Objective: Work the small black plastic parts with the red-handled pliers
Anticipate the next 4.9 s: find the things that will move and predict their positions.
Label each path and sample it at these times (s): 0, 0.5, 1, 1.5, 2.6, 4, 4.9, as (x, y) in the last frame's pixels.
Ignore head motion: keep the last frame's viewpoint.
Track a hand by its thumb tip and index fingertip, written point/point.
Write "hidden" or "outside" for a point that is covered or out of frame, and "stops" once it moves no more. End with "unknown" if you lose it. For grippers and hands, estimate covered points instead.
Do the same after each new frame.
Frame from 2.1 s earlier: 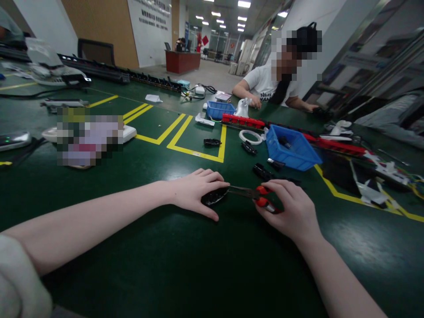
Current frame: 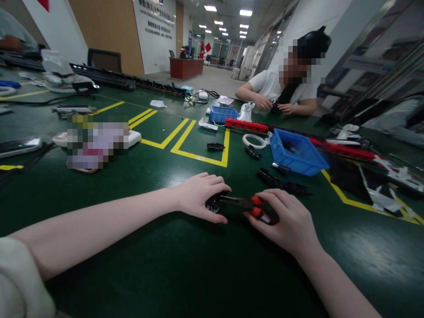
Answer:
red-handled needle-nose pliers: (252, 206) (251, 208) (250, 208) (254, 200) (263, 201) (253, 214) (252, 219)
left hand: (225, 223)/(231, 193) (226, 221)/(230, 192) (228, 219)/(226, 194) (230, 213)/(231, 188) (221, 215)/(234, 182) (214, 211)/(219, 198) (213, 215)/(225, 189)
right hand: (250, 212)/(256, 197) (250, 214)/(253, 202) (255, 213)/(251, 203) (258, 207)/(255, 191) (266, 217)/(273, 200) (259, 229)/(265, 202) (257, 233)/(259, 207)

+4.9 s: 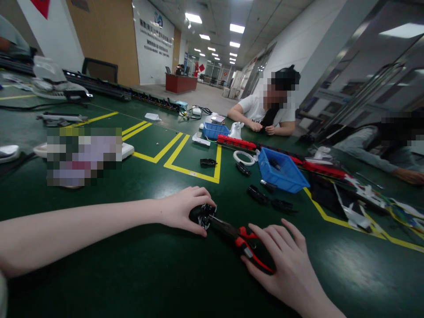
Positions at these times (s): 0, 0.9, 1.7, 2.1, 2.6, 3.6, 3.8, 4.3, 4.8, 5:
red-handled needle-nose pliers: (242, 238) (242, 243) (240, 247) (239, 242) stops
small black plastic part: (203, 215) (201, 220) stops
left hand: (204, 235)/(217, 206) (202, 243)/(217, 207) (198, 249)/(214, 214) (201, 247)/(216, 213) (201, 244)/(219, 210) (203, 243)/(219, 210) stops
right hand: (247, 253)/(249, 227) (251, 254)/(251, 231) (251, 261)/(248, 235) (251, 256)/(249, 227) (249, 254)/(250, 225) (248, 255)/(249, 231) (249, 255)/(249, 229) (248, 255)/(250, 228) (247, 258)/(248, 233) (247, 257)/(247, 233)

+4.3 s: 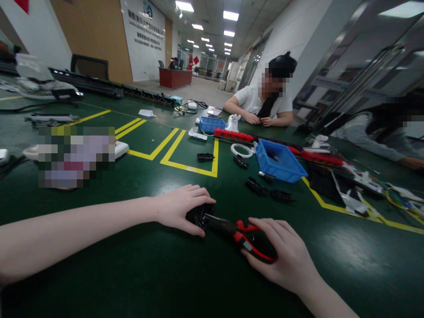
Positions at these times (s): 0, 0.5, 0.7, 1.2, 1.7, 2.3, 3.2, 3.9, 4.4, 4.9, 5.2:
red-handled needle-nose pliers: (239, 231) (240, 233) (239, 233) (238, 232) (239, 230) (247, 225) (239, 232) (239, 234) stops
right hand: (247, 245)/(249, 220) (246, 248)/(247, 224) (246, 248)/(246, 225) (246, 248)/(245, 223) (248, 245)/(249, 217) (254, 240)/(256, 214) (249, 244)/(247, 222) (247, 249)/(247, 227) (248, 246)/(248, 221) (247, 247)/(248, 223) (247, 248)/(248, 224)

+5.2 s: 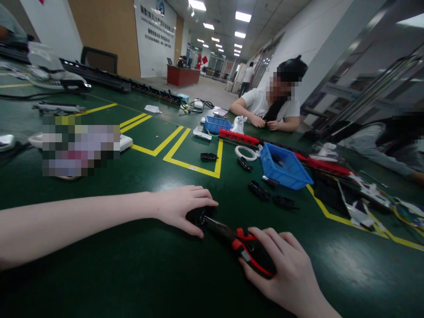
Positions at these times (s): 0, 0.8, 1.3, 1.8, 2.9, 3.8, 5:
left hand: (201, 236)/(220, 205) (203, 240)/(211, 205) (200, 244)/(212, 207) (198, 246)/(210, 208) (195, 245)/(213, 209) (195, 242)/(204, 212) (198, 242)/(207, 210)

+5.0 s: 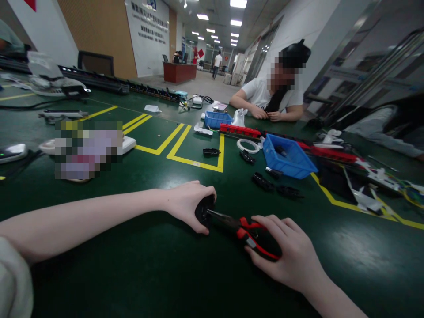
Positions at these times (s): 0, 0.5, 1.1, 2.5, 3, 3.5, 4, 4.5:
left hand: (206, 234)/(213, 204) (208, 229)/(229, 186) (211, 230)/(230, 190) (210, 232)/(228, 196) stops

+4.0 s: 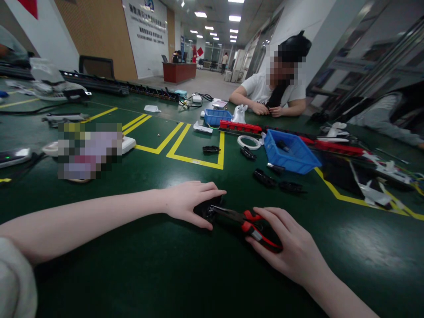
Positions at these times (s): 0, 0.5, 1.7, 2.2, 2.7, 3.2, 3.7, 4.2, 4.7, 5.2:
left hand: (210, 228)/(228, 192) (210, 228)/(229, 192) (210, 224)/(219, 203) (211, 222)/(222, 202) (211, 222)/(227, 197) (212, 223)/(229, 192) (211, 226)/(230, 194) (209, 228)/(233, 194) (208, 227)/(233, 192) (206, 228)/(229, 196)
right hand: (251, 235)/(253, 210) (249, 238)/(251, 212) (251, 235)/(251, 210) (254, 233)/(252, 209) (251, 235)/(252, 210) (251, 233)/(253, 212) (252, 233)/(250, 215) (252, 234)/(248, 206) (252, 235)/(243, 206) (249, 237)/(236, 211)

